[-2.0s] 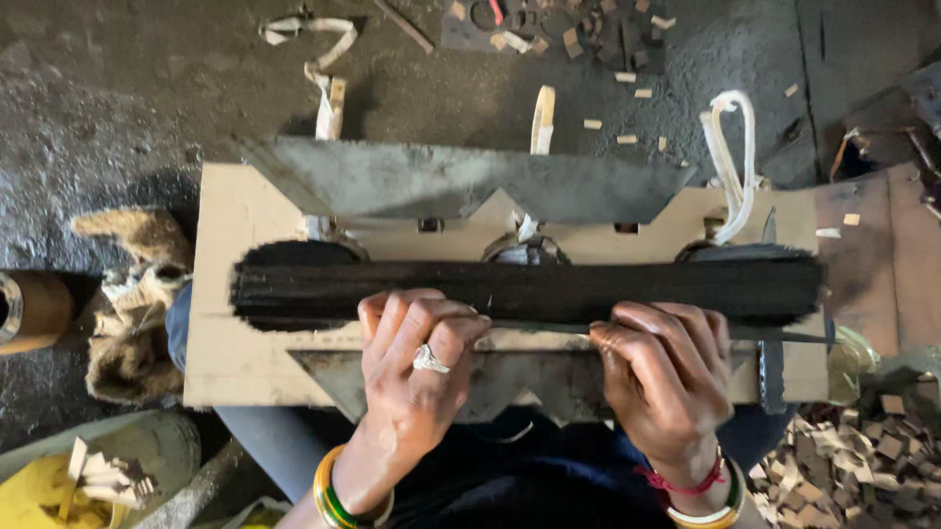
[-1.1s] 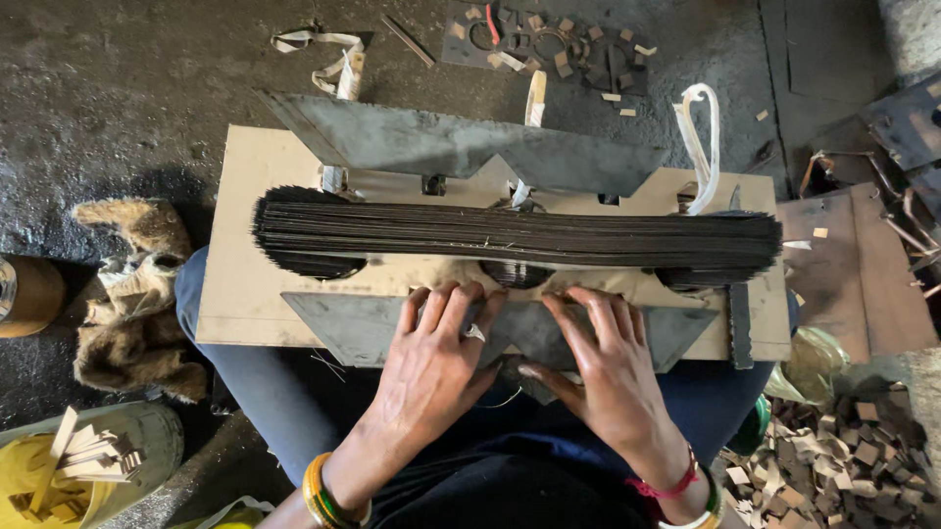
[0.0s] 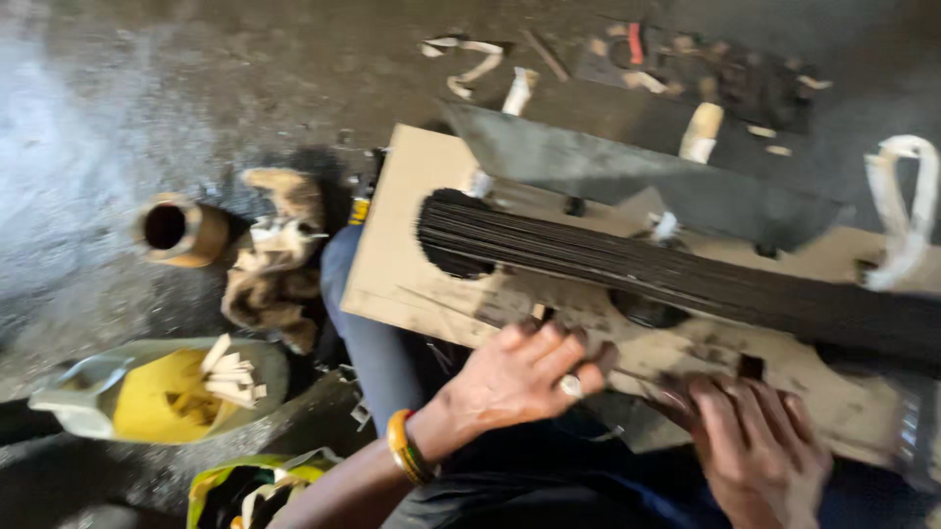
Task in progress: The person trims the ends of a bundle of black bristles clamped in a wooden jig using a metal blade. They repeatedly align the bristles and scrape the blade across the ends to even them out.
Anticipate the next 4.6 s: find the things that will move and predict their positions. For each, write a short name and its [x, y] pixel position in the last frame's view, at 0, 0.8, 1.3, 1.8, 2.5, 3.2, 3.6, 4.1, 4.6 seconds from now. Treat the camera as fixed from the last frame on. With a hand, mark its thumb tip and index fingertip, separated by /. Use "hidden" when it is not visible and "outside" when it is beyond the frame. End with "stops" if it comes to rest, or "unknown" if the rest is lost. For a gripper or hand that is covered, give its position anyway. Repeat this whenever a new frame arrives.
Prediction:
thin notched grey metal sheet: [625, 386] [606, 269] [626, 270] [624, 267] [672, 284] stops
left hand: [583, 377]/[613, 357] [397, 209]/[402, 212] [397, 210]/[416, 211] [407, 220]/[432, 226] [632, 287]/[657, 270] [625, 291]/[653, 270] stops
right hand: [707, 394]/[702, 383] [690, 325]/[711, 312] [697, 319]/[705, 282] [707, 305]/[733, 290] [698, 304]/[736, 307] stops

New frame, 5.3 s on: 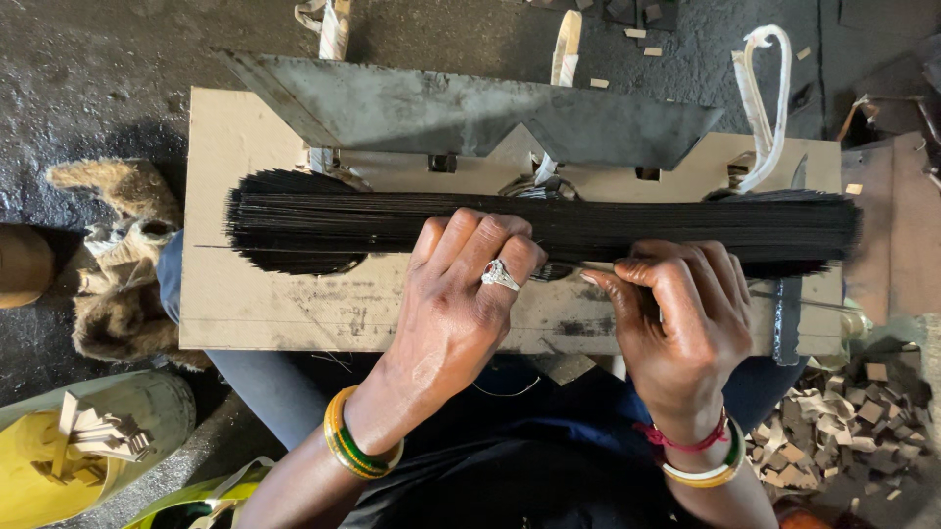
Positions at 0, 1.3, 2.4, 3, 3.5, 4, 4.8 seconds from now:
knife with tape-wrapped handle: [787, 316] [787, 316] [796, 304] [766, 360] [751, 351] [694, 400] [718, 390]
left hand: [517, 281]/[533, 246] [518, 282]/[534, 249] [522, 269]/[519, 258] [527, 262]/[526, 254] [528, 263]/[526, 252] [519, 265]/[519, 261] [518, 265]/[534, 250]
right hand: [592, 272]/[630, 270] [608, 263]/[621, 275] [819, 339]/[808, 330] [777, 353]/[804, 351] [756, 340]/[768, 309] [730, 431]/[722, 392] [768, 438]/[743, 387]

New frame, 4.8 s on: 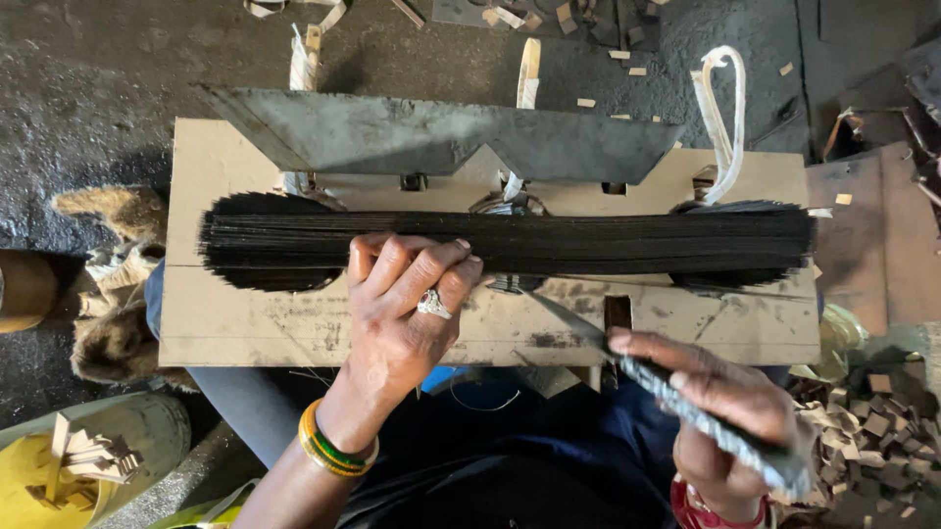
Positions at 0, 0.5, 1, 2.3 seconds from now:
knife with tape-wrapped handle: [669, 394] [677, 358] [635, 393] [755, 206]
thin notched grey metal sheet: [496, 275] [497, 275] [492, 278] [474, 284]
left hand: [469, 276]/[478, 261] [463, 267]/[463, 258] [474, 285]/[468, 266] [370, 268]/[347, 288]
right hand: [702, 436]/[680, 388] [691, 355]/[708, 351] [648, 373]/[647, 346] [748, 218]/[763, 211]

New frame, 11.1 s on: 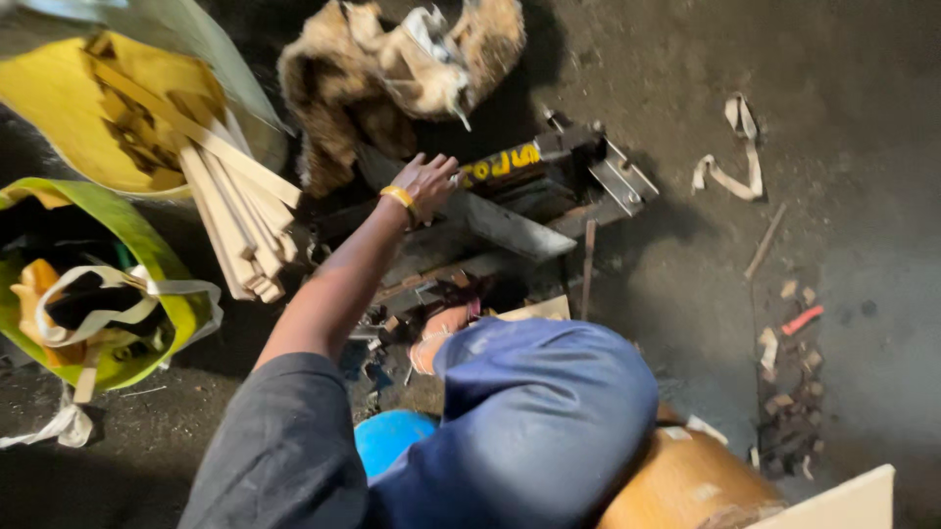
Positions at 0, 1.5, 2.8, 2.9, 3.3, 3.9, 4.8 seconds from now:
thin notched grey metal sheet: [463, 209] [454, 224] [469, 225] [469, 223] [482, 220] outside outside
left hand: [435, 208]/[460, 177] [447, 211]/[444, 206] [444, 220]/[459, 207] [447, 219]/[462, 206] [484, 223]/[490, 191] outside outside

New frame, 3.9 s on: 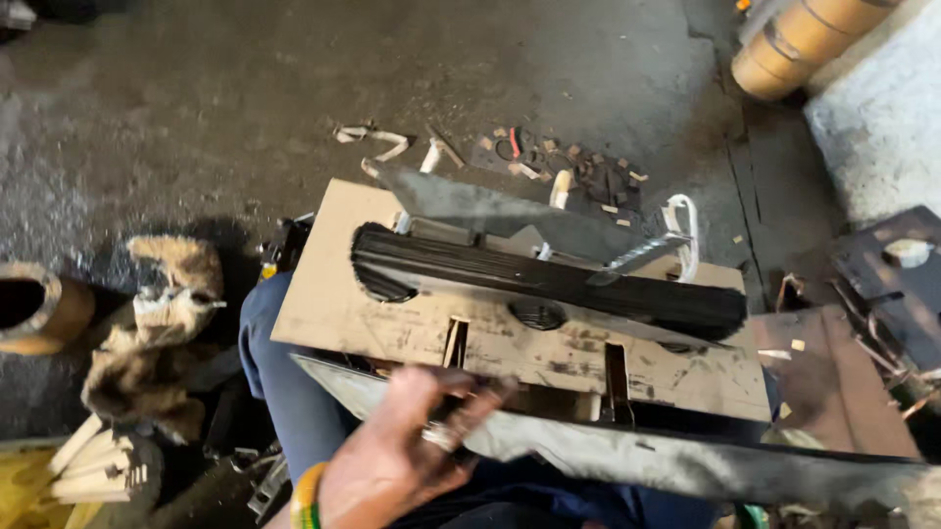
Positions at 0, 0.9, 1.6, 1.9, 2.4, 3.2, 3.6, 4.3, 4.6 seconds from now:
notched grey metal plate: [507, 210] [507, 210] [507, 210] [519, 211] [457, 164] [327, 327] [489, 406] [536, 360] [559, 350]
thin notched grey metal sheet: [588, 448] [533, 355] [528, 357] [531, 355] [531, 358] [523, 359] [538, 354] hidden hidden
left hand: [454, 469]/[485, 382] [499, 400]/[508, 318] [516, 314]/[506, 273] [514, 232]/[502, 186] [449, 224]/[435, 157] [324, 368]/[283, 321] [434, 390]/[427, 365] [493, 360]/[510, 347] [520, 349]/[534, 326]
right hand: [589, 487]/[616, 402] [556, 399]/[572, 332] [547, 385]/[566, 338] [547, 381]/[570, 337] [548, 380]/[571, 337] [540, 385]/[562, 342] [597, 409]/[618, 374] [739, 380]/[726, 360] [773, 313]/[771, 305]

